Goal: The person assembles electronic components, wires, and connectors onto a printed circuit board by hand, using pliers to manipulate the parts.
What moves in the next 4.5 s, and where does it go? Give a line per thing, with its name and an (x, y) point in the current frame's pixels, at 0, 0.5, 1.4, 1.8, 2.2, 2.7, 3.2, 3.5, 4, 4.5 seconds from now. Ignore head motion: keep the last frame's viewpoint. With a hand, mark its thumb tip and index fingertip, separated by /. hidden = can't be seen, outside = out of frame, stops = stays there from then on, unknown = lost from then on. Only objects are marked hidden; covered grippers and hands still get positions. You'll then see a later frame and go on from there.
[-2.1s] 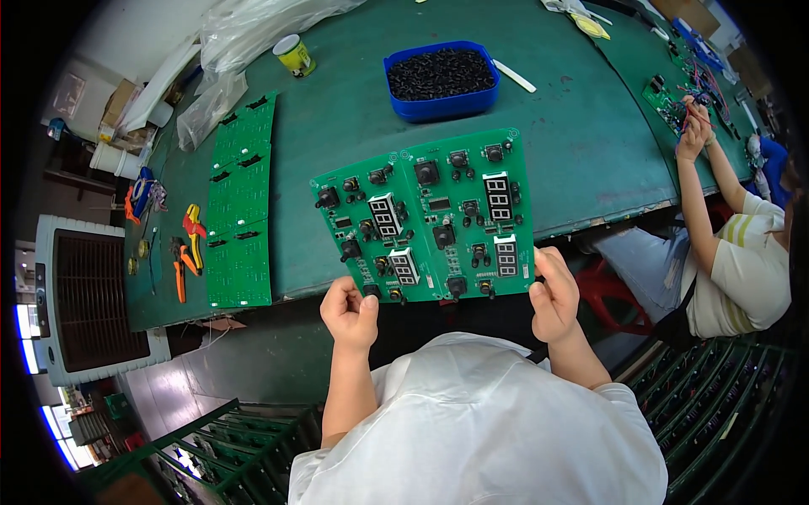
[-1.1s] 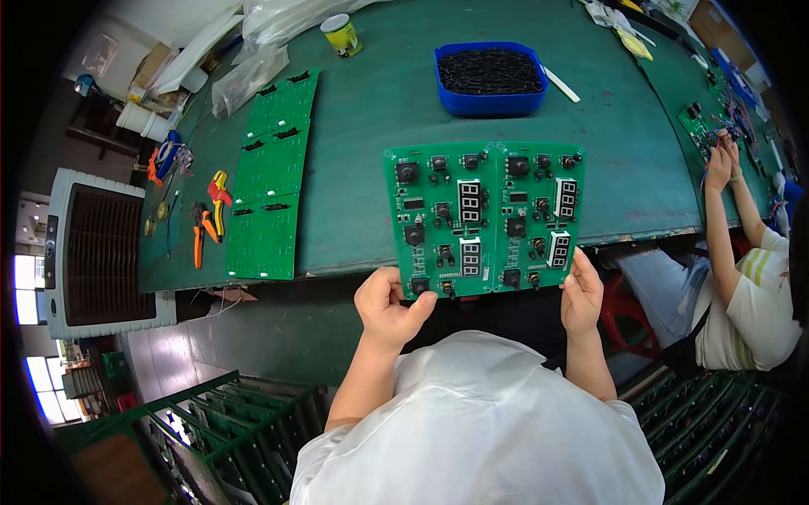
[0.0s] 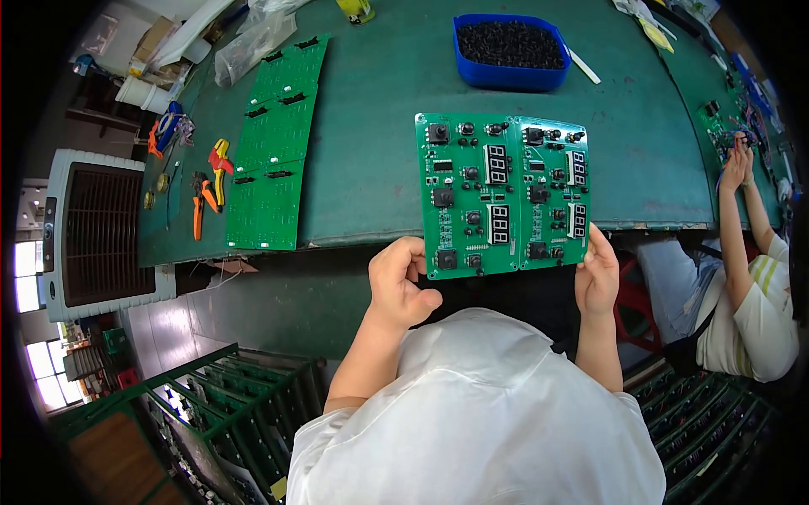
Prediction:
green circuit board panel with digit displays: (509, 196) (508, 200) (488, 157) (474, 158) (454, 171) (414, 188) (360, 492) outside (490, 497) (494, 497)
left hand: (444, 302)/(429, 255) (418, 283)/(428, 251) (450, 188)/(423, 207) (431, 196)/(408, 216) (421, 209)/(401, 228) (389, 283)/(396, 302) outside/(421, 503) outside/(496, 502) (518, 495)/(529, 487) (518, 493)/(530, 484)
right hand: (588, 253)/(584, 218) (589, 253)/(583, 219) (563, 181)/(557, 164) (544, 187)/(536, 166) (532, 192)/(524, 174) (550, 174)/(537, 175) (456, 196)/(445, 192) (410, 245)/(402, 243) (417, 220)/(416, 219) (415, 219)/(418, 220)

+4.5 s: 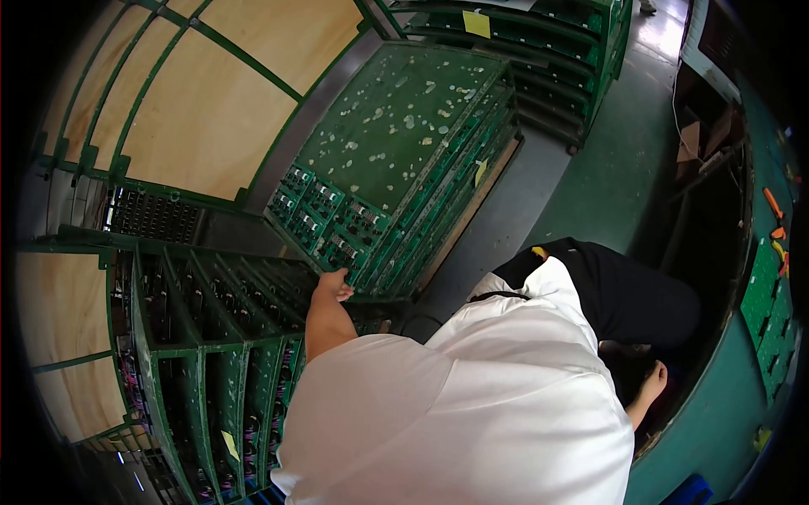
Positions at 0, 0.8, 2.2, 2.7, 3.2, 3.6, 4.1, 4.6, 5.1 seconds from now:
left hand: (345, 268)/(346, 284) (343, 260)/(342, 280) (320, 243)/(320, 266) (325, 235)/(318, 263) (324, 219)/(310, 232) unknown
right hand: (658, 361)/(654, 361) (658, 364)/(655, 363) (653, 376)/(650, 376) (652, 376)/(649, 376) (648, 377)/(645, 377) (650, 379)/(647, 379) (648, 378)/(645, 377) (649, 376)/(646, 376) (648, 371)/(644, 370)

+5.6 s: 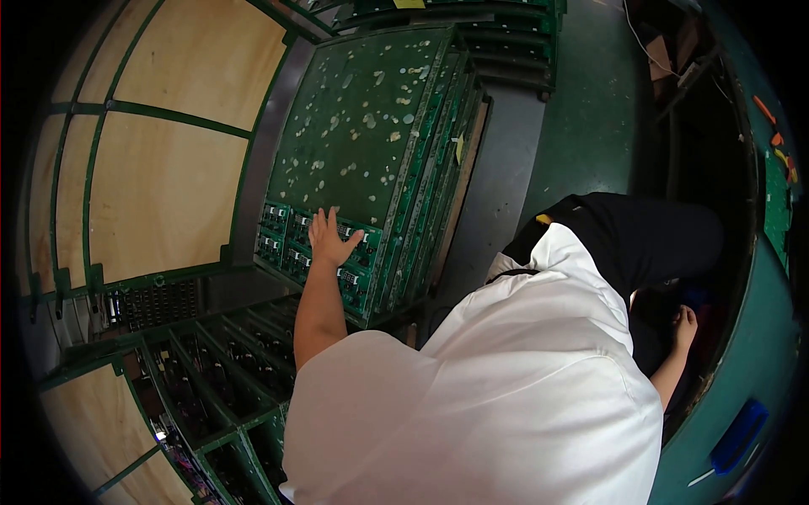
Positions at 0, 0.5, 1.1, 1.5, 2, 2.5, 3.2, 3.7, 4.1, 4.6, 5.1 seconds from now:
left hand: (360, 235)/(331, 207) (384, 255)/(373, 220) (463, 168)/(456, 166) (669, 201)/(675, 183) (643, 330)/(645, 332) (634, 335)/(636, 335) (625, 338)/(627, 334) (632, 349)/(636, 349) (640, 374)/(642, 376) (670, 442)/(678, 448) unknown
right hand: (683, 305)/(680, 305) (674, 308)/(671, 311) (672, 296)/(669, 296) (684, 300)/(680, 300) (675, 276)/(670, 273) (680, 297)/(676, 292) (679, 302)/(678, 295) (689, 323)/(688, 316) (699, 372)/(694, 357) (676, 491)/(688, 488) (659, 475)/(668, 471)

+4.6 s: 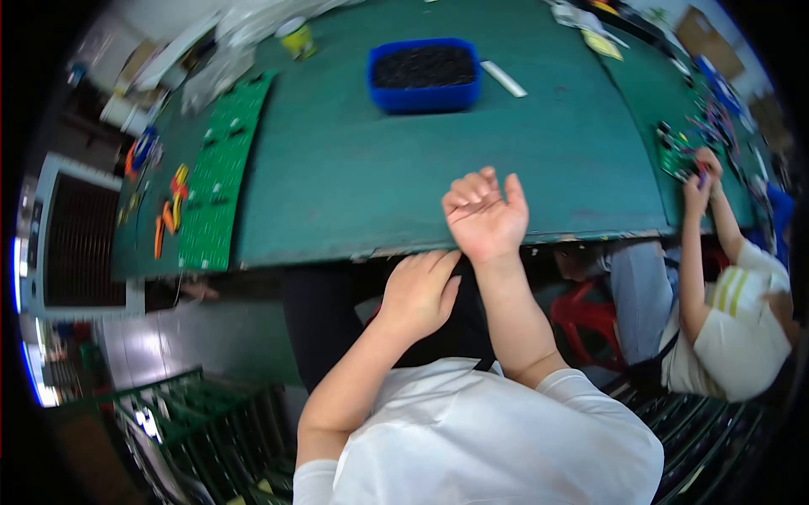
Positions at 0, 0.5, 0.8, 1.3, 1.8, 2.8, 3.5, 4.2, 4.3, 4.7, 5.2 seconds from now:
green circuit board panel with black connectors: (205, 236) (205, 236) (205, 236) (205, 236) (205, 236) (205, 236) (210, 244) (210, 254) (216, 256) (269, 247) (336, 238)
left hand: (455, 282)/(457, 256) (168, 260)/(164, 252) (432, 325)/(436, 310) (440, 346)/(445, 327) (406, 367)/(412, 348) (232, 300)/(234, 295) (206, 274)/(210, 268) (217, 282)/(214, 275) (219, 284)/(214, 277) (241, 286)/(246, 259) (296, 292)/(297, 252)
right hand: (512, 173)/(493, 178) (509, 221)/(493, 229) (461, 233)/(444, 244) (384, 288)/(377, 297) (324, 329)/(324, 333) (410, 259)/(404, 260) (396, 245)/(394, 248) (392, 249)/(388, 251) (400, 250)/(395, 252) (410, 261)/(403, 260) (464, 263)/(441, 249)

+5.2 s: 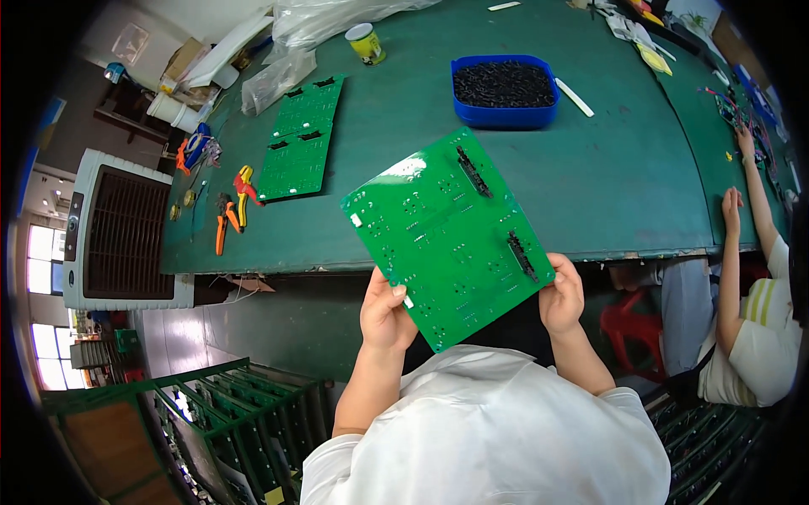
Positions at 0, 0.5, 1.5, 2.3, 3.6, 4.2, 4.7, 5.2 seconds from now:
green circuit board panel with black connectors: (449, 240) (508, 270) (485, 273) (481, 270) (475, 275) stops
left hand: (403, 290)/(404, 250) (479, 340)/(484, 312) (462, 346)/(469, 327) (457, 345)/(464, 326) (449, 340)/(454, 326) (451, 340)/(452, 318) (455, 344)/(463, 327) (457, 348)/(464, 320)
right hand: (559, 272)/(538, 257) (613, 237)/(596, 227) (590, 229)/(570, 222) (579, 220)/(556, 218) (558, 221)/(539, 218) (559, 222)/(541, 219) stops

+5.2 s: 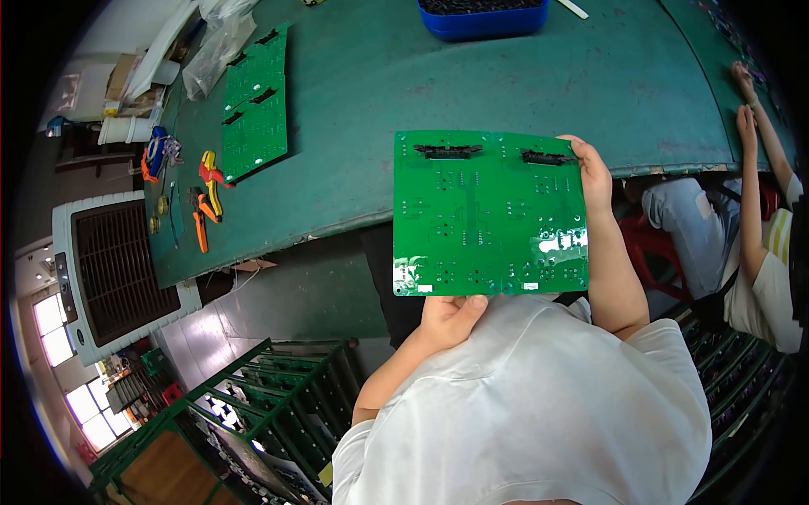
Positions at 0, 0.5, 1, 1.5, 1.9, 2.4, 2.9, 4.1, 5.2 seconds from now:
left hand: (482, 304)/(484, 269) (481, 306)/(484, 264) (470, 295)/(472, 267) (453, 295)/(457, 263) (449, 293)/(462, 265) (451, 291)/(466, 263) (452, 285)/(466, 260) (474, 284)/(488, 263) (468, 292)/(478, 273)

